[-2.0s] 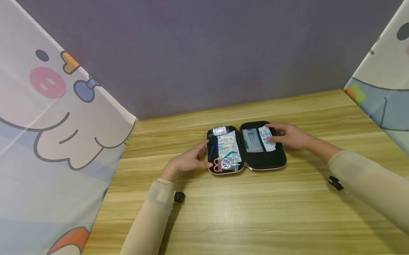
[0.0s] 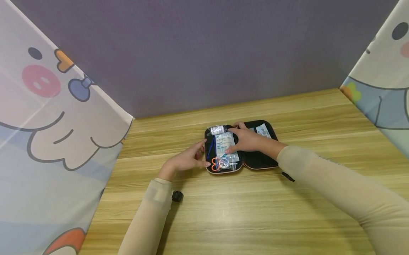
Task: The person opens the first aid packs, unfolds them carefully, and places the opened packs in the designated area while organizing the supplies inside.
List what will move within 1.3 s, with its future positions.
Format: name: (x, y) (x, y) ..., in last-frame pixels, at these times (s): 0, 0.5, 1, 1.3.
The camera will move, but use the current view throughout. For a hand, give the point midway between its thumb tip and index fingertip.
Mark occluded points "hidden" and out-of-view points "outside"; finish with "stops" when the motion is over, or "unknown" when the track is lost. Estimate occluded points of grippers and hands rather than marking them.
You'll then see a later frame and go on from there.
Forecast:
white packet with teal stripe: (226, 146) (226, 145) (230, 140) (238, 129)
right hand: (226, 140) (227, 140) (232, 127) (242, 116)

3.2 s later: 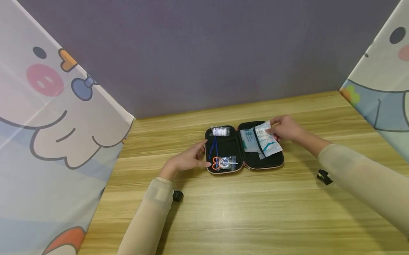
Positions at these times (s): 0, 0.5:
white packet with teal stripe: (267, 140) (259, 143)
right hand: (270, 129) (263, 136)

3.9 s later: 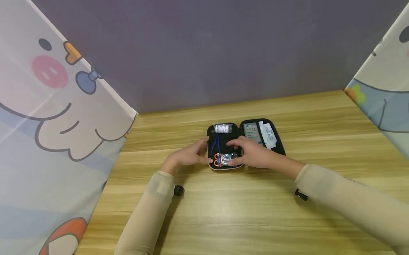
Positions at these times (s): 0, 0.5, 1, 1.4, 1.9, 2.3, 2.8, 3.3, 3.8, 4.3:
tape roll in clear bag: (226, 159) (227, 160) (228, 159) (227, 157) (237, 149) (270, 142) (280, 151) (271, 155) (266, 155) (271, 155)
right hand: (228, 154) (229, 163) (231, 164) (231, 162) (241, 153) (274, 146) (285, 154) (275, 158) (270, 158) (274, 158)

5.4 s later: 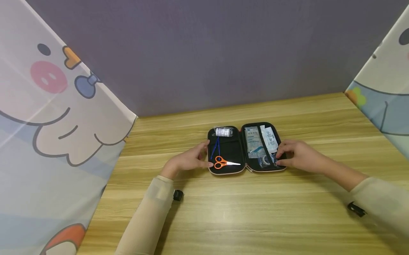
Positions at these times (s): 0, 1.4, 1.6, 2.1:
right hand: (280, 164) (274, 164) (275, 159) (261, 146)

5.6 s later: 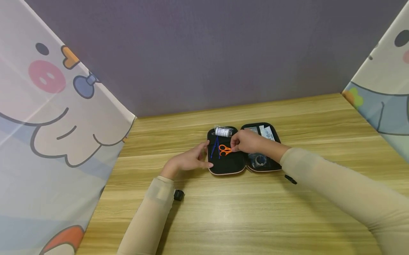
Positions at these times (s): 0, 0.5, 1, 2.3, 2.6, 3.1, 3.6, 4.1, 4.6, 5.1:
orange-handled scissors: (228, 150) (225, 155) (227, 155) (227, 169) stops
blue plastic tweezers: (216, 146) (216, 146) (216, 146) (214, 149) (215, 149) (216, 147) (215, 138) (221, 149) (222, 151) (225, 158)
right hand: (233, 153) (230, 155) (230, 157) (210, 148) (212, 150) (211, 153) (215, 142) (223, 151) (223, 154) (225, 158)

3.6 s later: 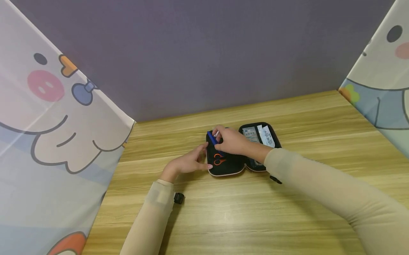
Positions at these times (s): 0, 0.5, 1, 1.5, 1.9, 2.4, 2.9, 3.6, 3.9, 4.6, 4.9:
blue plastic tweezers: (213, 140) (219, 150) (221, 152) (224, 159) (225, 162) (227, 164) stops
right hand: (213, 143) (222, 152) (222, 155) (224, 159) (224, 160) (222, 160) (219, 143) (224, 136) stops

